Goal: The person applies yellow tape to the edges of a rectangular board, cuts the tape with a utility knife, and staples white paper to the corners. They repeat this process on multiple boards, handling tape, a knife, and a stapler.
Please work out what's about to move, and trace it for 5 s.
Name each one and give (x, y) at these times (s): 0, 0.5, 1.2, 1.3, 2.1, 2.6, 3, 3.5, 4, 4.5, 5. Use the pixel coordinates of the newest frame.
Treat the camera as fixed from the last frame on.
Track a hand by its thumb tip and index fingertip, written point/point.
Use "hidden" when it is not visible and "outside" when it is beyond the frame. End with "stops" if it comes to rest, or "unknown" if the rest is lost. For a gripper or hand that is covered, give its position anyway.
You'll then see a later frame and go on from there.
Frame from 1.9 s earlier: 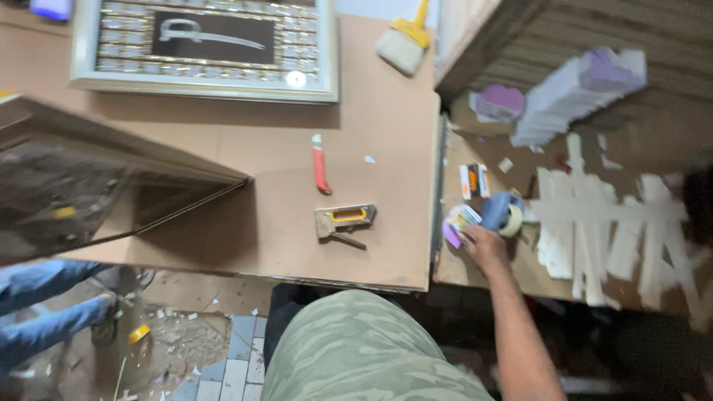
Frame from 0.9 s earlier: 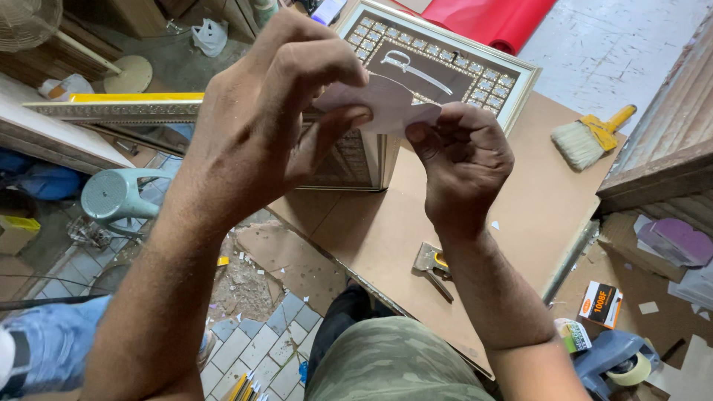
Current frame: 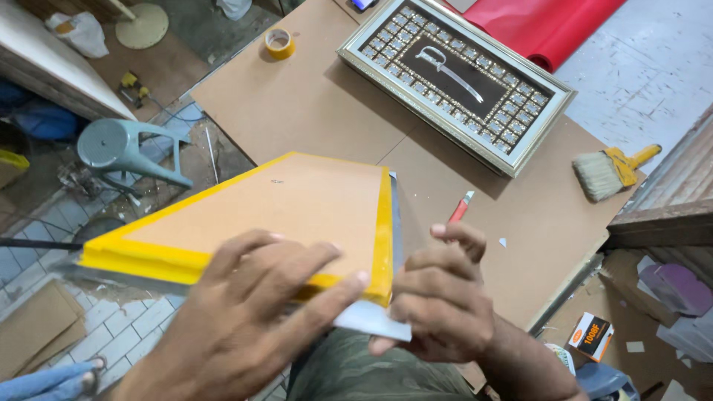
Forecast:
picture frame with yellow-taped backing: (273, 223) (308, 193) (308, 198) (308, 198) (310, 199) (308, 194) (297, 172) (320, 147) (329, 138) (356, 140) (353, 137)
metal and yellow staple gun: (449, 277) (449, 277) (439, 282) (438, 284) (415, 281) (475, 285) stops
white paper corner piece: (371, 320) (391, 274) (405, 269) (405, 270) (404, 267) (405, 252) hidden hidden hidden hidden hidden
white paper corner piece: hidden hidden hidden hidden hidden hidden hidden (537, 370) (610, 383) (464, 206) (463, 202)
left hand: (310, 322)/(345, 269) (346, 285)/(357, 261) (401, 281)/(399, 262) (401, 280)/(398, 263) (400, 274)/(398, 253) (282, 223)/(249, 206) (341, 194)/(323, 188) (386, 169)/(368, 164) (452, 223)/(453, 207) (458, 212)/(469, 182) (453, 203)/(461, 190)
right hand: (365, 346)/(396, 306) (397, 277)/(395, 272) (430, 301)/(447, 281) (432, 298)/(446, 289) (407, 284)/(422, 284) (383, 288)/(382, 264) (431, 271)/(444, 252) (527, 373)/(549, 372) (580, 376)/(579, 378) (465, 234)/(476, 232) (460, 223)/(476, 223)

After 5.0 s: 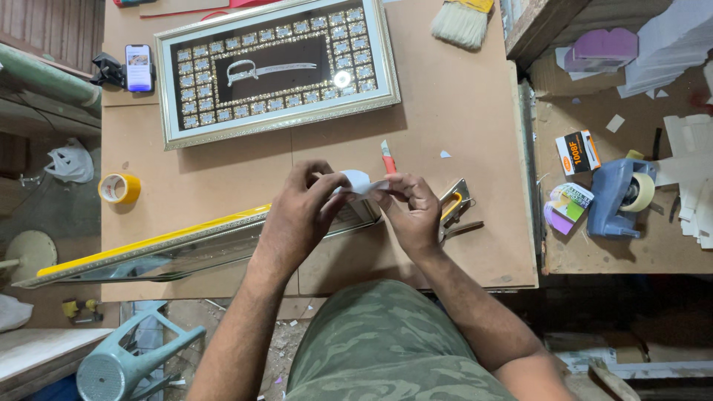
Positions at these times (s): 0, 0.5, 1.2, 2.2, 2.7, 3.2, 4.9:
picture frame with yellow-taped backing: (206, 247) (185, 295) (253, 284) (252, 283) (250, 288) (253, 285) (195, 297)
metal and yellow staple gun: (455, 209) (455, 209) (455, 209) (402, 246) (393, 247) (424, 235) (424, 235)
white paper corner piece: (359, 183) (356, 255) (337, 252) (338, 236) (329, 246) (317, 249) hidden
left hand: (348, 198)/(342, 183) (361, 253)/(358, 234) (333, 293)/(332, 258) (383, 249)/(375, 233) (381, 248)/(373, 231) (272, 268)/(231, 264) (205, 286)/(142, 287)
right hand: (378, 195)/(389, 182) (369, 251)/(377, 230) (384, 246)/(377, 242) (406, 256)/(418, 251) (385, 254)/(398, 241) (372, 263)/(353, 241) (554, 177)/(554, 178)

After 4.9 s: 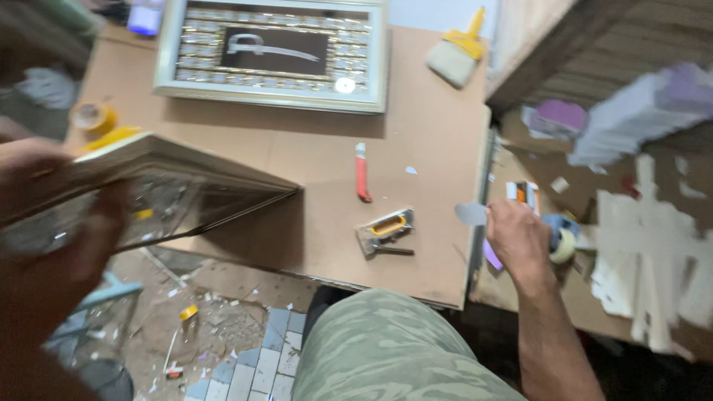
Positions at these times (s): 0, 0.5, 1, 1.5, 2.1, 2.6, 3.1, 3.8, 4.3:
picture frame with yellow-taped backing: (139, 195) outside outside (14, 336) (185, 263) (202, 240) (213, 252) (211, 248) (197, 256)
metal and yellow staple gun: (384, 233) (384, 233) (384, 233) (384, 233) (384, 233) (384, 233) (363, 252) (344, 260) (374, 250)
white paper corner piece: (283, 145) (283, 145) (283, 145) (283, 145) (283, 145) (283, 145) hidden hidden (94, 226)
white paper corner piece: hidden hidden hidden hidden (145, 151) hidden hidden hidden (102, 224)
white paper corner piece: (472, 214) (169, 157) (152, 162) (214, 321) (300, 282) (324, 254) (328, 253) (323, 254) (315, 269)
left hand: (151, 191)/(98, 169) (140, 201)/(44, 155) (116, 201)/(66, 168) (189, 356)/(161, 333) (261, 330)/(257, 298) (334, 274)/(321, 246) (335, 263)/(322, 249) (326, 260)/(306, 238) (240, 321)/(239, 310)
right hand: (489, 211)/(490, 212) (261, 159)/(273, 135) (217, 162)/(238, 130) (200, 366)/(220, 298) (310, 279)/(308, 279) (334, 264)/(320, 251) (370, 260)/(378, 247) (339, 264)/(362, 255) (342, 231)/(352, 220)

